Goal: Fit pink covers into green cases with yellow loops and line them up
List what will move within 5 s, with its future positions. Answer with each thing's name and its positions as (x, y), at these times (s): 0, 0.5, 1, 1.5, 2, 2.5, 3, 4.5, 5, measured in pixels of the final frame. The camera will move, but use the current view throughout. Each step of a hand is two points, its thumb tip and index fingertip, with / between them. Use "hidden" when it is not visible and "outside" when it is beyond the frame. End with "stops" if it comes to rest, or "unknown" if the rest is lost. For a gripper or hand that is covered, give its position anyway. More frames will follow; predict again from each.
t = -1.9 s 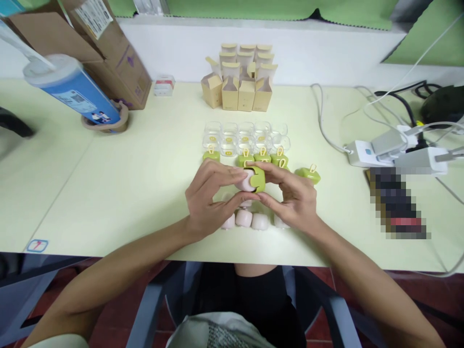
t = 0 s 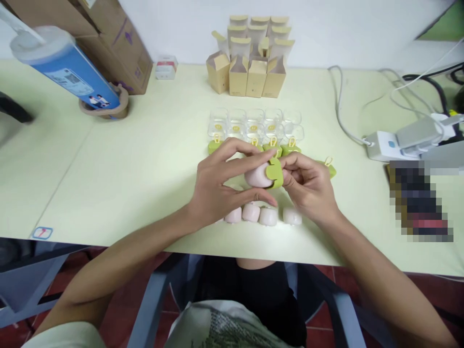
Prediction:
green case with yellow loop: (274, 173) (272, 168) (278, 173) (276, 173) (279, 171) (274, 173) (277, 169) (236, 151) (262, 146)
pink cover: (258, 175) (256, 169) (266, 175) (263, 178) (265, 176) (261, 178) (263, 175) hidden (246, 148)
left hand: (284, 202)/(283, 154) (278, 191)/(277, 142) (269, 180)/(271, 151) (264, 173)/(264, 161) (268, 172)/(265, 162) (260, 169)/(262, 164) (250, 152)/(258, 152) (209, 146)/(213, 142) (261, 162)/(265, 135)
right hand: (271, 178)/(272, 175) (274, 191)/(272, 158) (269, 193)/(264, 156) (269, 192)/(262, 158) (273, 189)/(264, 157) (272, 190)/(265, 158) (272, 186)/(268, 155) (243, 141)/(238, 147) (268, 143)/(266, 135)

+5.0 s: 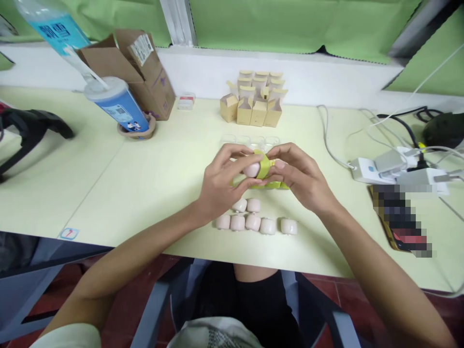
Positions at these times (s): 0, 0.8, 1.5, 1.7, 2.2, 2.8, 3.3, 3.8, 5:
green case with yellow loop: (264, 167) (275, 180) (272, 182) (269, 183) (274, 192) (268, 192) (282, 174) (272, 177) (270, 179)
pink cover: (252, 168) (263, 180) (246, 180) (245, 181) (248, 182) (245, 182) (244, 165) (256, 177) (263, 187)
left hand: (263, 178)/(266, 160) (265, 185)/(281, 184) (269, 194)/(262, 174) (269, 194)/(271, 173) (267, 187)/(262, 182) (266, 180)/(255, 186) (255, 173)/(244, 147) (262, 185)/(258, 169) (269, 201)/(269, 180)
right hand: (268, 166)/(266, 159) (273, 185)/(264, 177) (275, 176)/(267, 167) (271, 183)/(265, 167) (267, 199)/(272, 183) (265, 195)/(268, 183) (290, 186)/(278, 163) (266, 196)/(268, 167) (268, 197)/(272, 189)

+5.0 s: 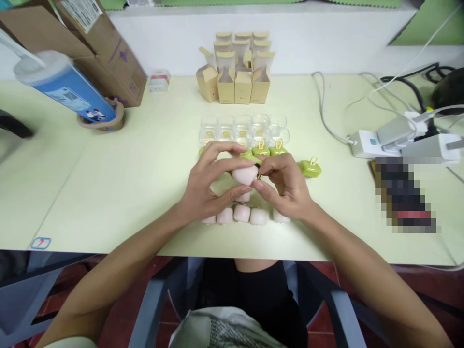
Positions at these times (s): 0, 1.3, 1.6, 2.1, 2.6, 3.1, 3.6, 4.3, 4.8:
green case with yellow loop: (253, 163) (256, 166) (264, 155) (237, 148) (215, 146) (223, 146) (224, 147) (224, 151) (225, 152)
pink cover: (245, 174) (242, 166) (252, 153) hidden hidden hidden hidden hidden (225, 159)
left hand: (253, 190)/(252, 165) (250, 182)/(250, 162) (245, 185)/(246, 149) (193, 133)/(190, 133) (205, 148)/(204, 148) (204, 148)/(204, 150) (207, 150)/(206, 149) (208, 153)/(206, 148) (210, 154)/(206, 147)
right hand: (252, 185)/(256, 175) (244, 187)/(254, 151) (250, 172)/(261, 143) (239, 157)/(233, 144) (219, 152)/(216, 144) (224, 152)/(225, 145) (227, 154)/(227, 146) (230, 155)/(223, 147) (229, 153)/(220, 142)

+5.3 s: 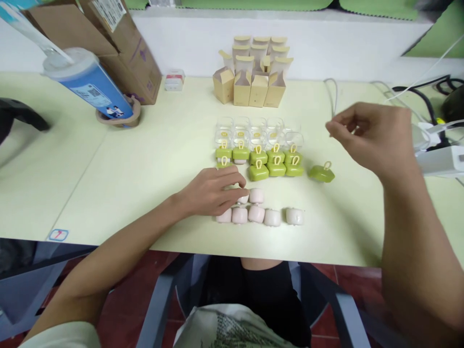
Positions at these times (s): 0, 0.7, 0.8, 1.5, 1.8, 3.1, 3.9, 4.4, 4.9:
green case with yellow loop: (321, 174) (319, 154) (310, 160) (265, 189) (264, 183) (276, 185) (267, 187) (267, 195) (270, 195)
pink cover: (241, 196) (242, 195) (240, 195) (239, 189) (233, 185) (256, 186) (257, 198) (259, 208) (260, 208)
left hand: (240, 192)/(245, 194) (240, 203)/(246, 195) (241, 201)/(247, 194) (269, 207)/(249, 190) (261, 194)/(235, 190) (260, 201)/(255, 178) (273, 226)/(264, 192) (272, 230)/(265, 200) (274, 232)/(266, 199)
right hand: (321, 129)/(327, 137) (328, 160)/(307, 141) (317, 168)/(299, 145) (273, 191)/(266, 174) (275, 187)/(272, 170) (272, 202)/(266, 168) (265, 209)/(269, 206) (267, 215)/(272, 216) (267, 215)/(271, 215)

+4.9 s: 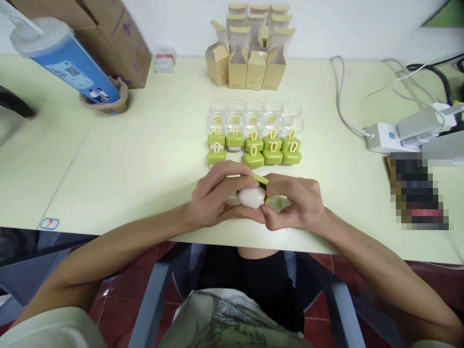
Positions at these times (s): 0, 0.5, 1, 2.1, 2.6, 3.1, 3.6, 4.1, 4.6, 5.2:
green case with yellow loop: (260, 182) (262, 181) (254, 175) (255, 174) (272, 154) (240, 147) (232, 158) stops
pink cover: (251, 196) (252, 193) (240, 175) (242, 172) (261, 153) hidden hidden hidden hidden (233, 166)
left hand: (265, 221)/(256, 185) (264, 214)/(260, 186) (260, 210)/(255, 162) (258, 196)/(259, 149) (243, 174)/(244, 138) (220, 169)/(219, 149) (216, 165)/(214, 161) (219, 166)/(215, 158) (220, 164)/(218, 157) (222, 165)/(219, 150)
right hand: (258, 203)/(262, 203) (261, 203)/(261, 201) (261, 184)/(261, 165) (253, 190)/(249, 163) (269, 167)/(274, 139) (249, 156)/(238, 145) (238, 160)/(242, 165) (239, 150)/(238, 157) (239, 141)/(239, 151) (262, 131)/(254, 130)

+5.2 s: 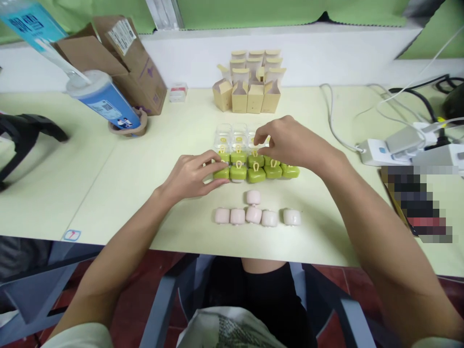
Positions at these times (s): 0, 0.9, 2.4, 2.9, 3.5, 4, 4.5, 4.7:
green case with yellow loop: (256, 159) (258, 161) (316, 166) stops
green case with yellow loop: (256, 175) (256, 175) (319, 172) (338, 144) (327, 121) (277, 165) (269, 173) (271, 174)
pink cover: (253, 197) (253, 197) (253, 197) (253, 197) (253, 198) (259, 167) (256, 173) (257, 174)
left hand: (228, 180)/(225, 167) (222, 169)/(220, 170) (222, 166)/(219, 170) (225, 173)/(223, 176) (245, 189)/(259, 203) (264, 181)/(264, 158) (263, 186)/(258, 165) (264, 185)/(258, 165)
right hand: (262, 149)/(255, 149) (267, 147)/(258, 157) (325, 169)/(332, 164) (338, 140)/(351, 144) (324, 132)/(320, 107) (276, 177)/(273, 152) (264, 185)/(259, 157) (263, 189)/(260, 158)

